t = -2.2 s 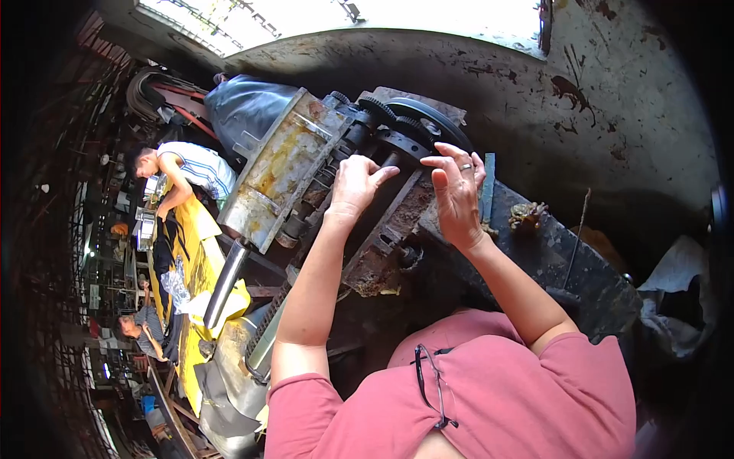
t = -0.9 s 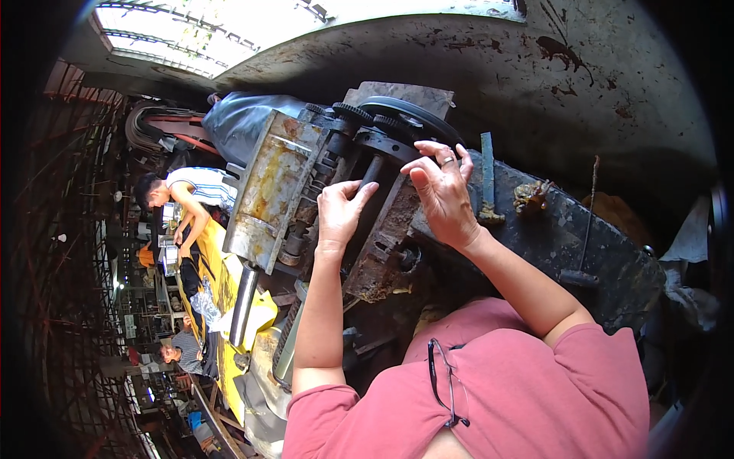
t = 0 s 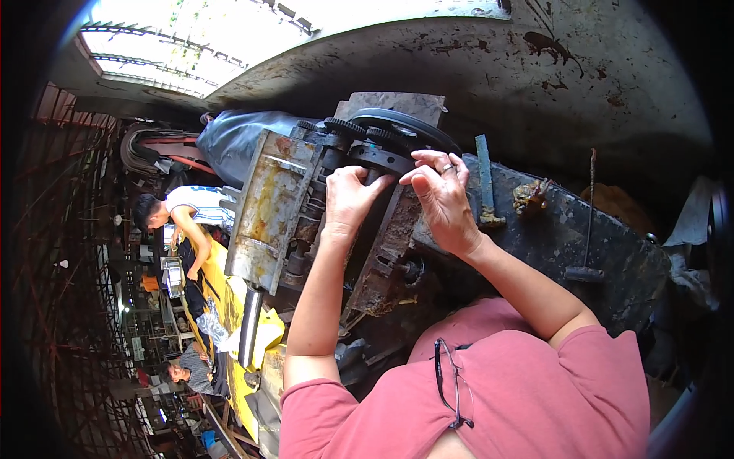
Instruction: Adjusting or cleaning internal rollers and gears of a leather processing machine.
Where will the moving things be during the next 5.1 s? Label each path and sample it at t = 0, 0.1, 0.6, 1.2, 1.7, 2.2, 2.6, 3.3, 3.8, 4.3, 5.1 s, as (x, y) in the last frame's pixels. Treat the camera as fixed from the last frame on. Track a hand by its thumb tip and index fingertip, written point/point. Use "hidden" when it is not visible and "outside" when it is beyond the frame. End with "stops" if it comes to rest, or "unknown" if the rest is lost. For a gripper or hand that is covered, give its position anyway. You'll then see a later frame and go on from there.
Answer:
left hand: (387, 177)/(371, 180) (387, 178)/(370, 181) (383, 191)/(370, 182) (384, 177)/(374, 179) (387, 179)/(369, 181) (388, 179)/(370, 178) (383, 187)/(377, 187) (380, 199)/(380, 183) (383, 185)/(376, 173) (380, 184)/(381, 179) (382, 188)/(386, 174)

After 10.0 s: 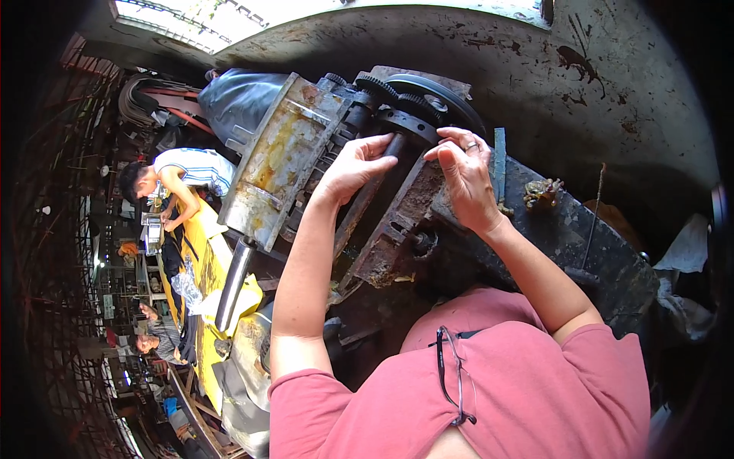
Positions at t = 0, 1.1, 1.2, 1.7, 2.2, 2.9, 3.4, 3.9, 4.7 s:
left hand: (399, 160)/(401, 138) (405, 154)/(387, 151) (403, 155)/(387, 152) (407, 150)/(386, 152) (409, 161)/(400, 145) (412, 152)/(406, 148) (413, 145)/(407, 144) (412, 155)/(402, 147) (407, 160)/(398, 140)

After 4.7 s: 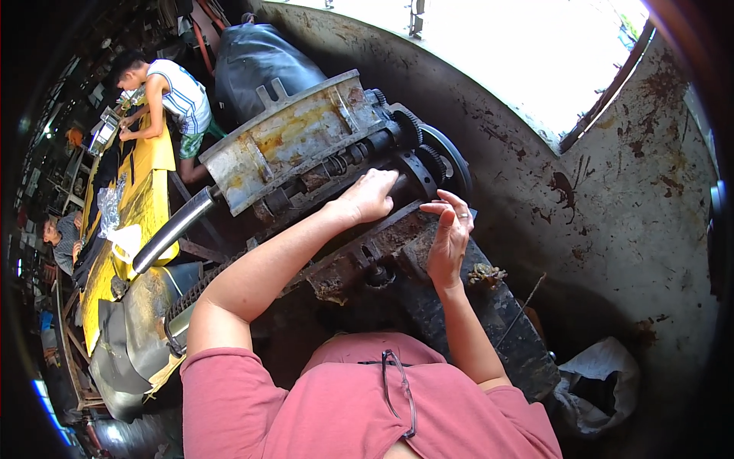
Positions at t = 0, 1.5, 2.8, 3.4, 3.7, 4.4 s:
left hand: (394, 198)/(394, 177) (392, 199)/(394, 177) (385, 210)/(394, 181) (376, 208)/(393, 180) (372, 205)/(394, 167) (397, 205)/(396, 193)

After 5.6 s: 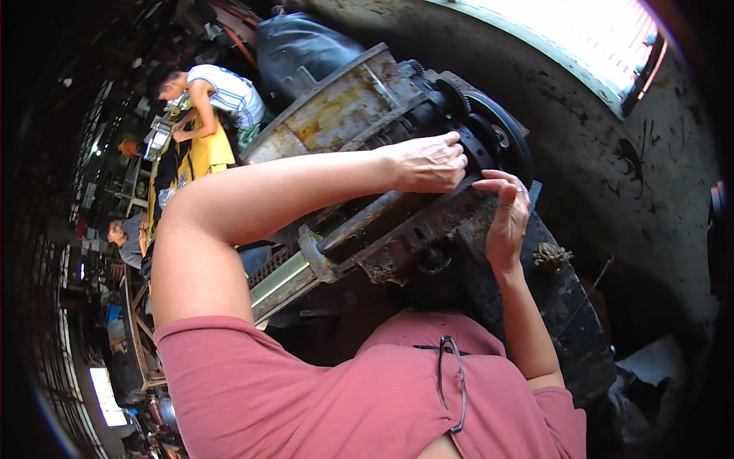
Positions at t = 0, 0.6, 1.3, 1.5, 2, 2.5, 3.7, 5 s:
small sliver of yellowish dried glue: hidden hidden (428, 183) (417, 183) (427, 174) (434, 179) (431, 194) (508, 203)
left hand: (443, 176)/(442, 169) (435, 185)/(443, 178) (424, 191)/(428, 174) (419, 191)/(417, 173) (428, 186)/(424, 167) (424, 189)/(430, 171) (418, 196)/(417, 189) (448, 199)/(484, 202)
right hand: (512, 188)/(478, 187) (507, 186)/(477, 188) (492, 184)/(475, 187) (455, 199)/(462, 180) (434, 186)/(434, 182) (449, 183)/(448, 183) (440, 204)/(437, 190) (533, 207)/(537, 204)

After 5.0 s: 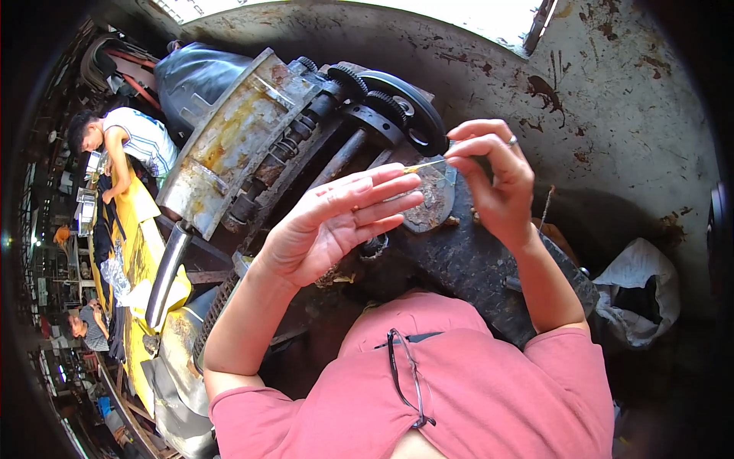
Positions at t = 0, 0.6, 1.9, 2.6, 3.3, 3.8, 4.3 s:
small sliver of yellowish dried glue: (425, 164) (424, 185) (480, 205) hidden hidden hidden hidden
left hand: (360, 178)/(401, 171) (350, 161)/(402, 176) (314, 214)/(312, 183) (288, 195)/(290, 174) (351, 162)/(335, 169) (341, 172)/(338, 160) (342, 172)/(343, 171)
right hand: (454, 160)/(456, 156) (433, 193)/(433, 178) (485, 208)/(493, 198) (499, 184)/(506, 187) (381, 194)/(390, 185) (387, 187)/(395, 182) (384, 192)/(391, 185)

